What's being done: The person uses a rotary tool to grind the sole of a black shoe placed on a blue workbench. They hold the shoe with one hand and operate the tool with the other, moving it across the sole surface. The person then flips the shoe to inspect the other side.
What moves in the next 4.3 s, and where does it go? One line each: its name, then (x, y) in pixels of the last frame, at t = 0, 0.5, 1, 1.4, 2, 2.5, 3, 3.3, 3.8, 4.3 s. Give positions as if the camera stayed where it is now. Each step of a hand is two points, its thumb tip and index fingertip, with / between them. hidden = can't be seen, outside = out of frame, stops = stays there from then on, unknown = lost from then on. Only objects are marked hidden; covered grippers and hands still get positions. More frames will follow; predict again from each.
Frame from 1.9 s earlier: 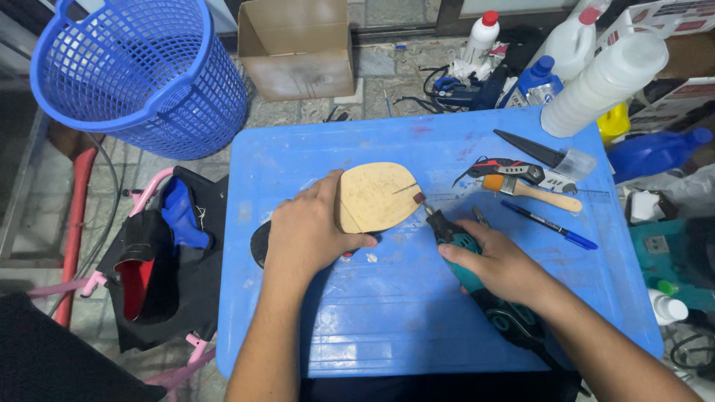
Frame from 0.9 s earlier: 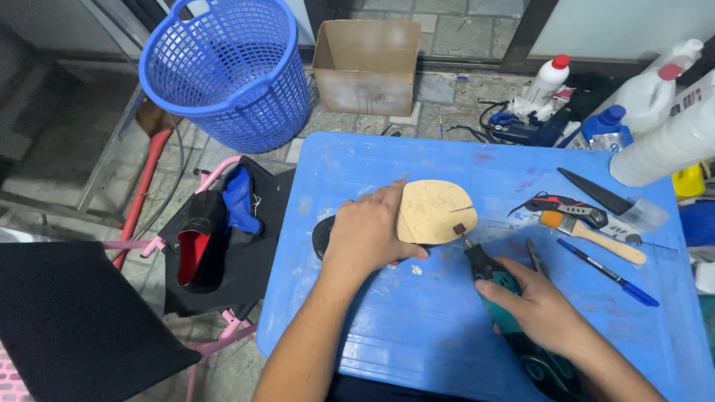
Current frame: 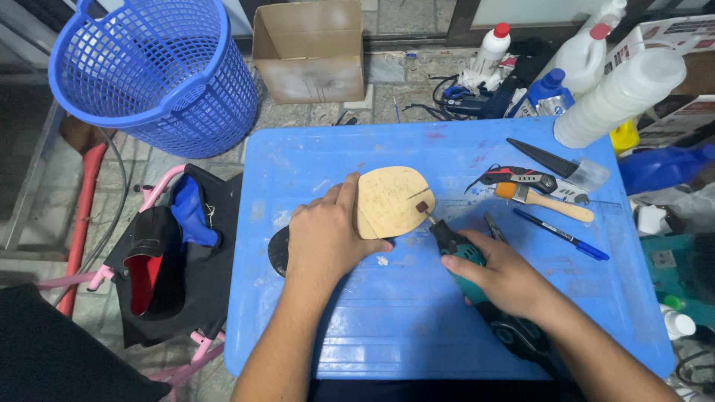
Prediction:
teal and black rotary tool: (485, 289) (479, 289) (477, 290) (468, 299) (466, 303) (469, 299) (462, 305) (463, 303) (457, 304) (484, 290)
right hand: (445, 262)/(444, 249) (440, 259)/(440, 251) (434, 263)/(435, 253) (428, 273)/(427, 259) (426, 275)/(425, 263) (427, 272)/(426, 261) (427, 276)/(426, 263) (426, 274)/(426, 264) (422, 275)/(420, 265) (448, 260)/(444, 249)

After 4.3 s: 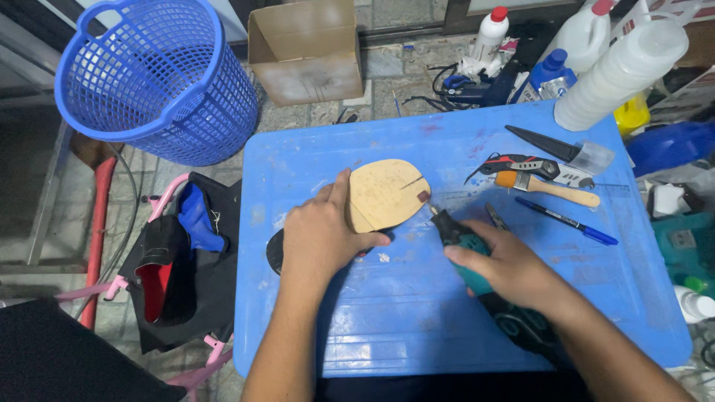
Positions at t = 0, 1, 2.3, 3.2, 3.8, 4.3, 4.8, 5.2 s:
teal and black rotary tool: (486, 281) (495, 276) (484, 284) (473, 290) (503, 270) (498, 272) (496, 273) (488, 276)
left hand: (387, 248)/(343, 168) (374, 254)/(343, 171) stops
right hand: (448, 254)/(444, 243) (453, 251)/(450, 242) (443, 263)/(442, 259) (432, 274)/(432, 272) (466, 247)/(463, 233) (456, 247)/(455, 235) (455, 250)/(454, 242) (447, 245)/(449, 238)

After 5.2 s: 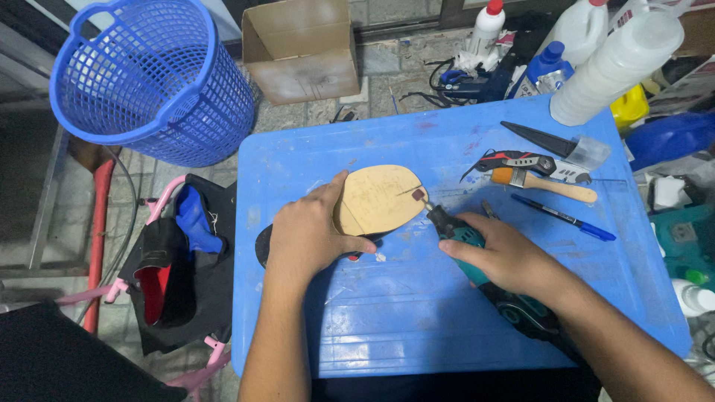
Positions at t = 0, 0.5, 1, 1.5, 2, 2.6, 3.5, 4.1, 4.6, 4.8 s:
right hand: (443, 243)/(446, 236) (442, 246)/(448, 245) (432, 250)/(435, 245) (435, 244)/(444, 235) (431, 247)/(437, 239) (435, 247)/(441, 236) (431, 248)/(443, 237) (438, 237)/(452, 226) (435, 238)/(450, 228) (430, 239)/(446, 228)

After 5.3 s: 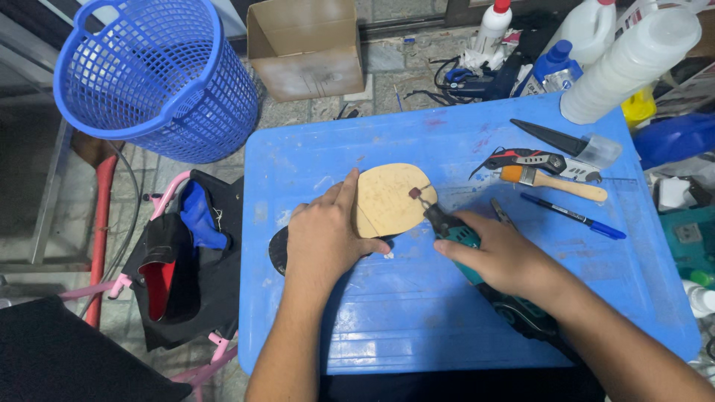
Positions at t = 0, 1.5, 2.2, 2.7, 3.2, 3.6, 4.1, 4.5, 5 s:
black shoe with tan sole: (363, 211) (361, 211) (361, 212) (363, 212) (366, 224) (365, 231) stops
teal and black rotary tool: (484, 270) (477, 277) (478, 271) (467, 275) (496, 251) (477, 261) (477, 263) (493, 251) (481, 249)
left hand: (386, 261)/(351, 169) (390, 253)/(342, 173) (391, 253)/(343, 172) (392, 253)/(343, 172) (379, 269)/(367, 176) (368, 277)/(387, 190) (373, 280)/(385, 190) (361, 278)/(367, 194) (363, 278)/(374, 195)
right hand: (439, 245)/(444, 233) (432, 265)/(443, 238) (428, 259)/(438, 236) (419, 266)/(427, 237) (451, 261)/(457, 216) (441, 285)/(434, 231) (440, 283)/(431, 234) (454, 271)/(447, 214) (441, 269)/(434, 218)

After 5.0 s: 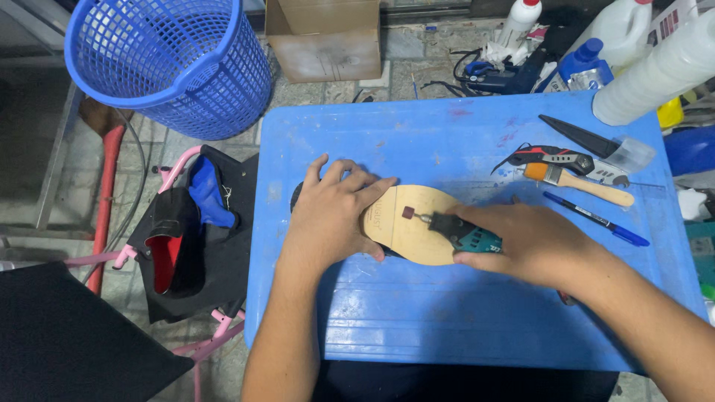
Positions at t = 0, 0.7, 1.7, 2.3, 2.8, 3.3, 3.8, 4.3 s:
teal and black rotary tool: (500, 245) (509, 218) (502, 233) (504, 246) (512, 237) (510, 247) (513, 249) (520, 236)
right hand: (457, 262)/(453, 210) (463, 240)/(452, 189) (462, 260)/(447, 206) (463, 266)/(443, 210) (464, 257)/(455, 202) (471, 266)/(456, 216) (471, 267)/(456, 221) (471, 253)/(462, 200)

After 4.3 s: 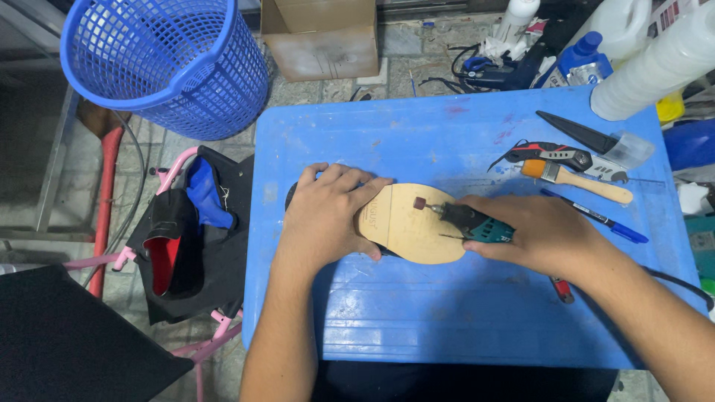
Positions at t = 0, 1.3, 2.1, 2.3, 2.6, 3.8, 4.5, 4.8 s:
teal and black rotary tool: (514, 234) (512, 247) (514, 244) (514, 252) (509, 248) (498, 257) (524, 250) (544, 249)
left hand: (373, 263)/(390, 182) (373, 263)/(390, 184) (372, 264)/(389, 183) (372, 264)/(389, 183) (371, 264)/(388, 183) (371, 265)/(386, 184) (375, 263)/(379, 187) (393, 251)/(357, 190)
right hand: (465, 253)/(456, 200) (465, 265)/(450, 212) (469, 261)/(458, 208) (469, 265)/(459, 212) (462, 262)/(450, 208) (456, 273)/(448, 226) (475, 265)/(467, 211) (504, 249)/(515, 204)

